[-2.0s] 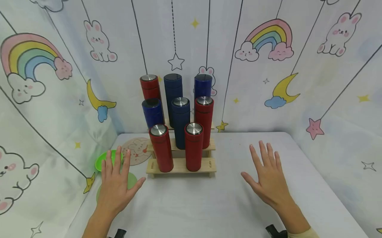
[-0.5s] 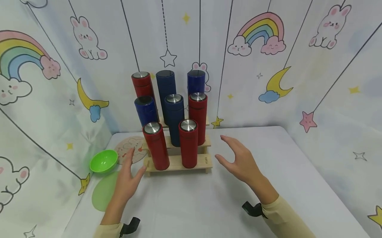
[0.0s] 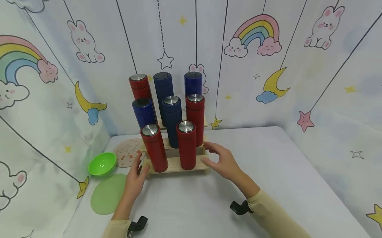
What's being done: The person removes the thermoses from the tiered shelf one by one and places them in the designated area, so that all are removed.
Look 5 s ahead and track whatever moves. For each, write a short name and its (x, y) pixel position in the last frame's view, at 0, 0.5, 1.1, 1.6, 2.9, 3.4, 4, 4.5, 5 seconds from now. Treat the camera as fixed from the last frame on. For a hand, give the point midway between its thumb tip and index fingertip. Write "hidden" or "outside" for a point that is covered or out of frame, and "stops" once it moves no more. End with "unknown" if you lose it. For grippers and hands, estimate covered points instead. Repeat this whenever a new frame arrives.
red thermos with steel lid: (187, 145) (187, 145) (187, 145) (186, 145) (223, 123) (226, 118) (224, 117) (221, 121) (220, 124)
right hand: (203, 152) (193, 153) (190, 150) (188, 149) (222, 128) (226, 121) (224, 119) (222, 124) (221, 126)

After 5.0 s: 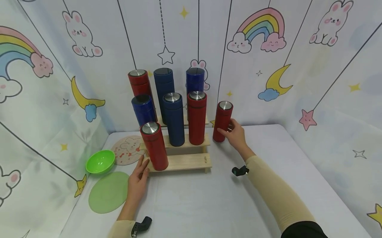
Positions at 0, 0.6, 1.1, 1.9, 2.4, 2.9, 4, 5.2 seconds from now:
right hand: (223, 124) (224, 125) (224, 126) (224, 127) (230, 125) (227, 124) (184, 147) (159, 149)

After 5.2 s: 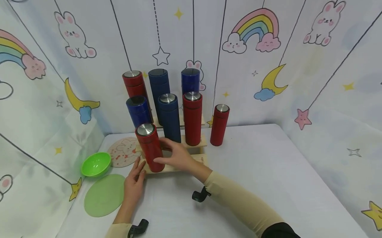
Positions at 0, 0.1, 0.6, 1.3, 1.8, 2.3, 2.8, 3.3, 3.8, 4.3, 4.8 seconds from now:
red thermos with steel lid: (151, 148) (151, 148) (151, 148) (157, 148) (163, 146) (171, 144) (182, 142) (189, 141) (199, 139) (210, 133) (222, 128)
right hand: (155, 150) (155, 151) (153, 151) (158, 150) (163, 149) (172, 147) (183, 145) (190, 145) (198, 143) (211, 136) (222, 132)

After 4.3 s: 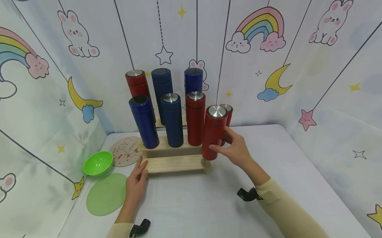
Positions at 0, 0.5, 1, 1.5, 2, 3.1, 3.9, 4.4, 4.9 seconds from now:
red thermos with steel lid: (213, 133) (224, 128) (232, 125) (237, 123) (243, 120) (241, 120) (240, 123) (239, 125) (239, 126)
right hand: (214, 137) (225, 132) (233, 128) (239, 125) (244, 123) (242, 121) (242, 124) stops

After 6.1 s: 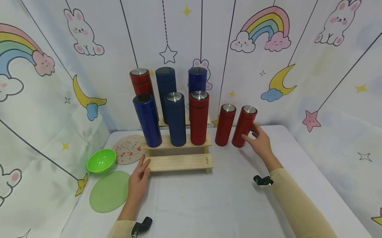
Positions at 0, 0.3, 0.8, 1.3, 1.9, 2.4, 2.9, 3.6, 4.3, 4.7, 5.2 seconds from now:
right hand: (248, 128) (260, 124) (262, 120) (248, 121) (229, 126) (220, 125) (212, 123) (206, 122) (201, 123) stops

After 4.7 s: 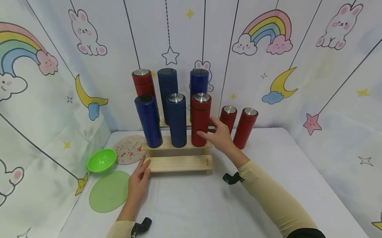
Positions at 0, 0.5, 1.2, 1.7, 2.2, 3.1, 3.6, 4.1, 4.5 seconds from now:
red thermos with steel lid: (200, 120) (202, 121) (213, 120) (222, 121) (231, 123) (242, 123) (250, 124) (260, 126) (267, 125)
right hand: (201, 124) (203, 125) (214, 126) (222, 127) (232, 128) (243, 128) (251, 129) (260, 130) (266, 129)

